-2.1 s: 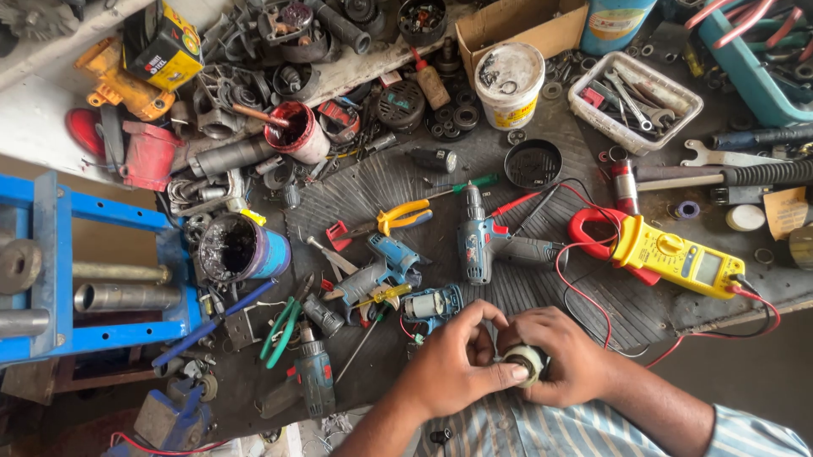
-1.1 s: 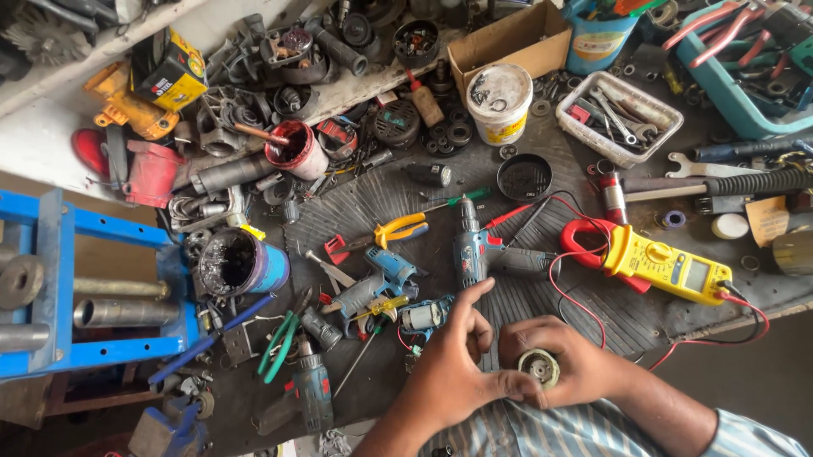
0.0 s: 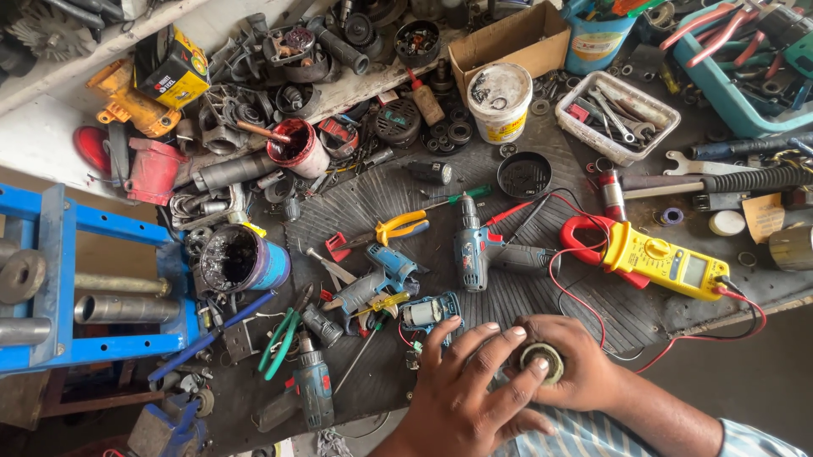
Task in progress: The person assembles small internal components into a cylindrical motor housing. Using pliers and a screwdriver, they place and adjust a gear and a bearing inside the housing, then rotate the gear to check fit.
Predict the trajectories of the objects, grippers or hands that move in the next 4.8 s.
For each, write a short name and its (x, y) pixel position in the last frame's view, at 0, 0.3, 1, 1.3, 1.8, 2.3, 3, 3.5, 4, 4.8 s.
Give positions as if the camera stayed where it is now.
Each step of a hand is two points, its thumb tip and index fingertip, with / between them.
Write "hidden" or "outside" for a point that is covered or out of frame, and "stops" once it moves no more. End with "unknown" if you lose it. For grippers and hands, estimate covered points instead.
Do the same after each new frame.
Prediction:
cylindrical drill gearbox housing with chuck: (540, 363) (539, 368) (535, 373) (538, 371) (541, 374) (538, 366) (526, 360) (524, 357) (521, 350) (498, 328)
left hand: (552, 424)/(537, 359) (541, 420)/(540, 370) (537, 395)/(523, 374) (538, 393)/(526, 371) (534, 395)/(533, 369) (529, 388)/(529, 366) (508, 373)/(496, 373) (506, 371)/(493, 361) (500, 362)/(491, 350) (462, 317)/(457, 302)
right hand: (515, 383)/(518, 355) (518, 387)/(517, 349) (517, 390)/(518, 349) (516, 392)/(520, 347) (516, 398)/(520, 340) (513, 392)/(513, 345) (507, 386)/(509, 349) (502, 381)/(498, 344) (498, 373)/(495, 335) (483, 345)/(482, 320)

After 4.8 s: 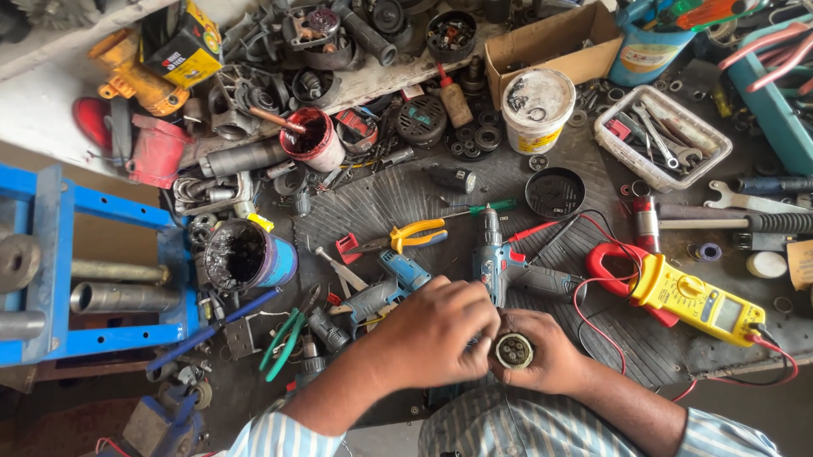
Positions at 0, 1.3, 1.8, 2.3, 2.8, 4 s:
cylindrical drill gearbox housing with chuck: (513, 352) (515, 364) (490, 389) (525, 362) (553, 333) (549, 333)
left hand: (484, 347)/(480, 330) (489, 382)/(485, 380) (443, 397)/(446, 377) (422, 183)/(412, 199) (412, 194)/(411, 175) (413, 199)/(409, 191)
right hand: (496, 368)/(498, 341) (491, 376)/(498, 344) (463, 391)/(476, 369) (499, 369)/(512, 357) (527, 345)/(535, 333) (522, 347)/(529, 334)

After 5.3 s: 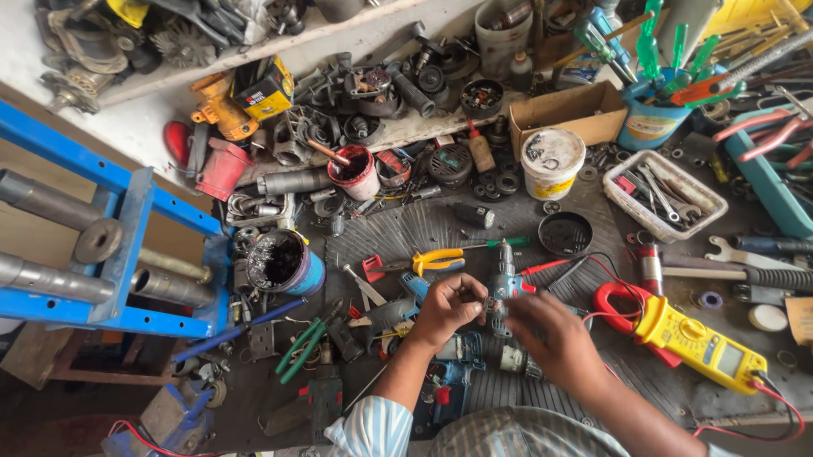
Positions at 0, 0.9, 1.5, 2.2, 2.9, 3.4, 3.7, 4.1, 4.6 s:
left hand: (480, 307)/(481, 295) (500, 320)/(499, 298) (502, 318)/(503, 295) (496, 322)/(501, 302) (495, 321)/(498, 305) (494, 316)/(499, 299) (495, 320)/(499, 300) (498, 324)/(500, 303) (493, 328)/(498, 307)
right hand: (506, 324)/(509, 302) (512, 315)/(507, 298) (528, 295)/(511, 295) (514, 306)/(503, 306) (509, 314)/(506, 305) (509, 304)/(501, 312) (508, 307)/(499, 307) (509, 312)/(499, 313) (505, 310)/(496, 316)

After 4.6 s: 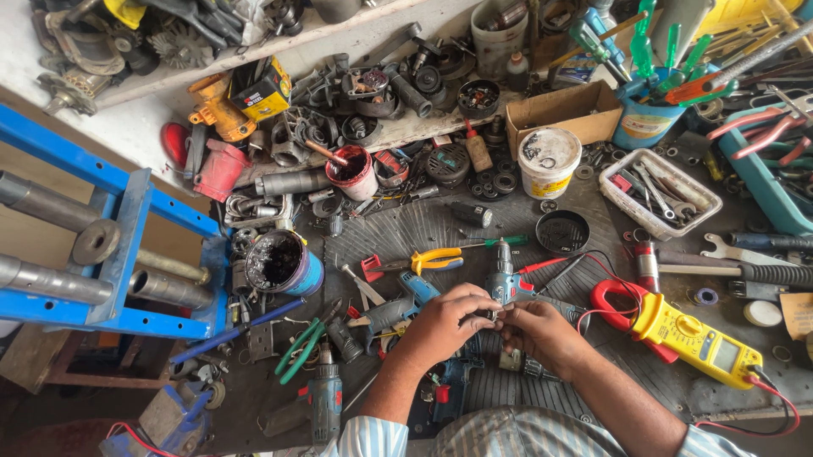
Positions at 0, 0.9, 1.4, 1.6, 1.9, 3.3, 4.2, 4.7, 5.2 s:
cylindrical drill gearbox housing with chuck: (528, 363) (528, 363) (528, 363) (528, 363) (528, 363) (532, 389) (533, 366) (527, 363) (527, 363)
small metal gear carrier: (493, 315) (451, 307) (457, 302) (482, 313) (496, 327) (515, 386) hidden hidden (506, 350)
left hand: (491, 326)/(496, 305) (454, 318)/(453, 298) (448, 309)/(451, 293) (471, 316)/(478, 306) (492, 330)/(496, 311) (509, 405)/(506, 390) (512, 379)/(521, 360) (507, 378)/(520, 360) (496, 352)/(511, 335)
right hand: (504, 309)/(494, 315) (442, 235)/(435, 233) (470, 302)/(458, 279) (497, 329)/(487, 306) (508, 331)/(507, 313) (521, 411)/(523, 366) (517, 392)/(520, 347) stops

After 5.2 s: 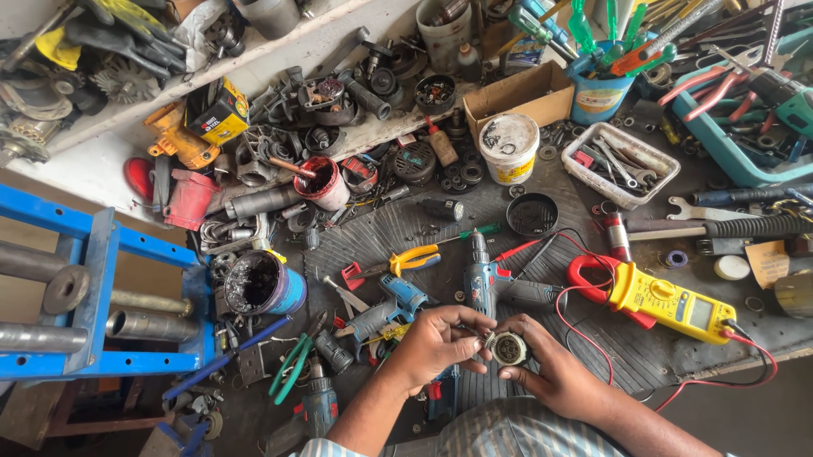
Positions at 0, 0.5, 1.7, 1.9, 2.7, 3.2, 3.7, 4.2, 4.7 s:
cylindrical drill gearbox housing with chuck: (509, 349) (509, 349) (509, 351) (512, 358) (511, 353) (521, 353) (526, 355) (530, 355) (535, 351)
left hand: (478, 343)/(491, 324) (489, 354)/(495, 334) (495, 368)/(502, 353) (499, 384)/(497, 367) (507, 366)/(495, 362) (510, 365)/(498, 362) (519, 371)/(506, 358) (521, 376)/(510, 362) (526, 366)/(512, 357)
right hand: (499, 379)/(497, 335) (500, 377)/(498, 334) (500, 382)/(498, 340) (503, 392)/(496, 353) (505, 382)/(499, 338) (513, 380)/(507, 335) (514, 379)/(507, 336) (513, 380)/(509, 337) (523, 373)/(518, 331)

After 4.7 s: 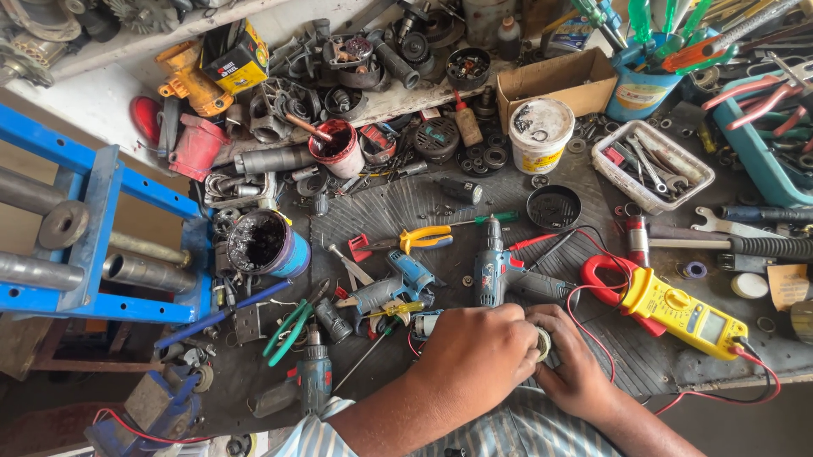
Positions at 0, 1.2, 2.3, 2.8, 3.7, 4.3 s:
cylindrical drill gearbox housing with chuck: (541, 344) (541, 349) (530, 358) stops
left hand: (537, 358)/(523, 347) (529, 347)/(514, 308) (532, 355)/(515, 332) (537, 388)/(525, 366) (537, 385)/(535, 353) (538, 386)/(537, 354)

